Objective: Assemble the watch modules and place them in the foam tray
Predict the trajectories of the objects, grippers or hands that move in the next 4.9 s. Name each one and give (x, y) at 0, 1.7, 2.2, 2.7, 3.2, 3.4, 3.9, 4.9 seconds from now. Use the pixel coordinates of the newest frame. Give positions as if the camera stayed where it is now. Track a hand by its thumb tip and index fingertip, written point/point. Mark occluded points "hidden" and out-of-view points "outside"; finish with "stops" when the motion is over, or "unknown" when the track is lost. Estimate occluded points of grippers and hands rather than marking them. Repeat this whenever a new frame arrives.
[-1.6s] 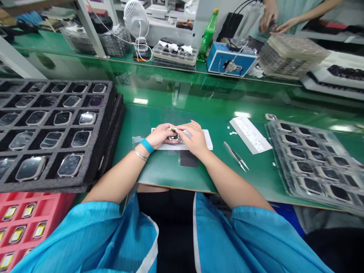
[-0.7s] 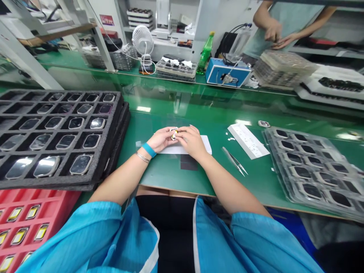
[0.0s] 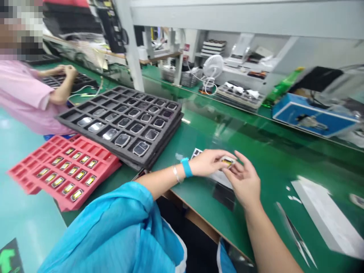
watch module with yellow battery: (358, 201) hidden (274, 156) (244, 162) (237, 160) (236, 159) (232, 158) (232, 159)
right hand: (220, 169)/(229, 153) (322, 175)/(326, 175) (257, 161)/(265, 148) (224, 163)/(233, 153) (223, 162)/(223, 160) (223, 162)/(222, 161) (224, 165)/(223, 164) (262, 165)/(257, 163)

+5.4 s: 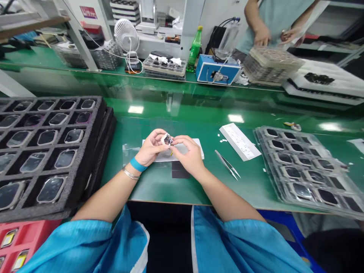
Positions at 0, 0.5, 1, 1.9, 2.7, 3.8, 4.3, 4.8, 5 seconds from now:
watch module with yellow battery: (167, 140) (168, 140) (165, 139) (172, 149) (147, 137) (155, 141) (156, 141) (161, 144) (163, 147)
left hand: (170, 148)/(165, 134) (174, 147)/(165, 135) (167, 142)/(162, 131) (173, 150)/(174, 142) (148, 133)/(146, 132) (157, 137)/(157, 134) (157, 138)/(156, 134) (161, 139)/(162, 135) (166, 143)/(167, 140)
right hand: (170, 146)/(172, 146) (171, 148)/(169, 149) (257, 122)/(255, 121) (176, 142)/(174, 134) (146, 158)/(145, 158) (160, 151)/(158, 151) (158, 150)/(158, 152) (168, 144)/(169, 145) (166, 145)/(171, 144)

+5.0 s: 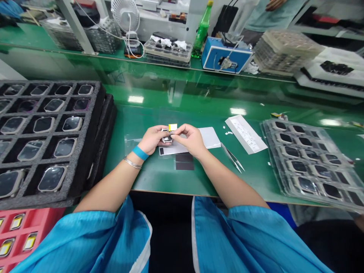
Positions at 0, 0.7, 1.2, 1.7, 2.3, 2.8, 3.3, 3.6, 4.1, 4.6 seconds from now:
left hand: (170, 134)/(172, 130) (171, 135)/(174, 132) (172, 134)/(175, 130) (171, 137)/(175, 132) (170, 131)/(172, 124) (175, 133)/(174, 127) (176, 137)/(175, 133) (177, 141)/(178, 138) (175, 144)/(175, 142) (176, 139)/(174, 134)
right hand: (171, 135)/(176, 135) (171, 138)/(172, 132) (173, 129)/(175, 129) (173, 132)/(169, 131) (170, 136)/(170, 126) (167, 139)/(170, 120) (166, 141)/(163, 124) (164, 146)/(162, 127) (168, 148)/(161, 131) (165, 146)/(164, 126)

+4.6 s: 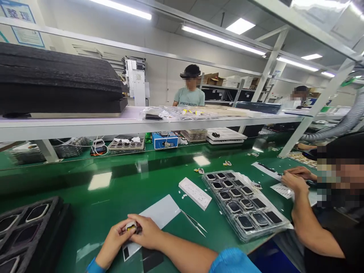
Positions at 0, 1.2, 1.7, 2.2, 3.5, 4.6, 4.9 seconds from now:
watch module with yellow battery: (200, 171) (200, 171) (190, 169) (180, 168) (135, 221) (136, 219) (136, 217)
right hand: (128, 242)/(126, 216) (136, 222)/(132, 215) (190, 170)/(191, 165) (179, 173)/(177, 168) (142, 222)/(139, 224) (142, 223)/(139, 227) (174, 188)/(172, 190)

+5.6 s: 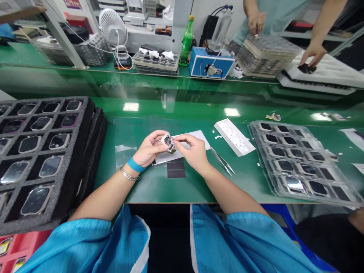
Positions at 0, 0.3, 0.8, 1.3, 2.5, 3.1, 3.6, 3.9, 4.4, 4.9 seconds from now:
watch module with yellow battery: (168, 142) (168, 142) (162, 136) (174, 149) (156, 141) (163, 148) (163, 148) (162, 148) (167, 146) (164, 143)
left hand: (169, 147)/(167, 134) (171, 148)/(167, 135) (163, 137)/(161, 129) (173, 149)/(174, 140) (160, 139)/(158, 136) (169, 144)/(168, 140) (167, 144)/(168, 142) (167, 143)/(167, 141) (170, 149)/(171, 141) (164, 142)/(169, 136)
right hand: (175, 141)/(173, 141) (174, 143)/(172, 145) (173, 148)/(172, 142) (176, 140)/(170, 138) (153, 158)/(153, 160) (166, 146)/(171, 144) (166, 147)/(169, 145) (166, 148)/(167, 147) (170, 139)/(171, 139) (167, 145)/(163, 147)

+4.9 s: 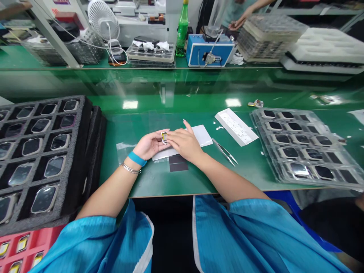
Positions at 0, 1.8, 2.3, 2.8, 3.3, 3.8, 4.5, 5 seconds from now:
watch module with yellow battery: (258, 104) (258, 104) (239, 99) (227, 96) (173, 135) (165, 130) (163, 135) (164, 134)
right hand: (167, 140)/(164, 141) (174, 129)/(169, 124) (239, 103)/(243, 97) (225, 98)/(224, 94) (170, 144)/(163, 142) (171, 148)/(171, 142) (170, 139)/(167, 142) (225, 117)/(222, 115)

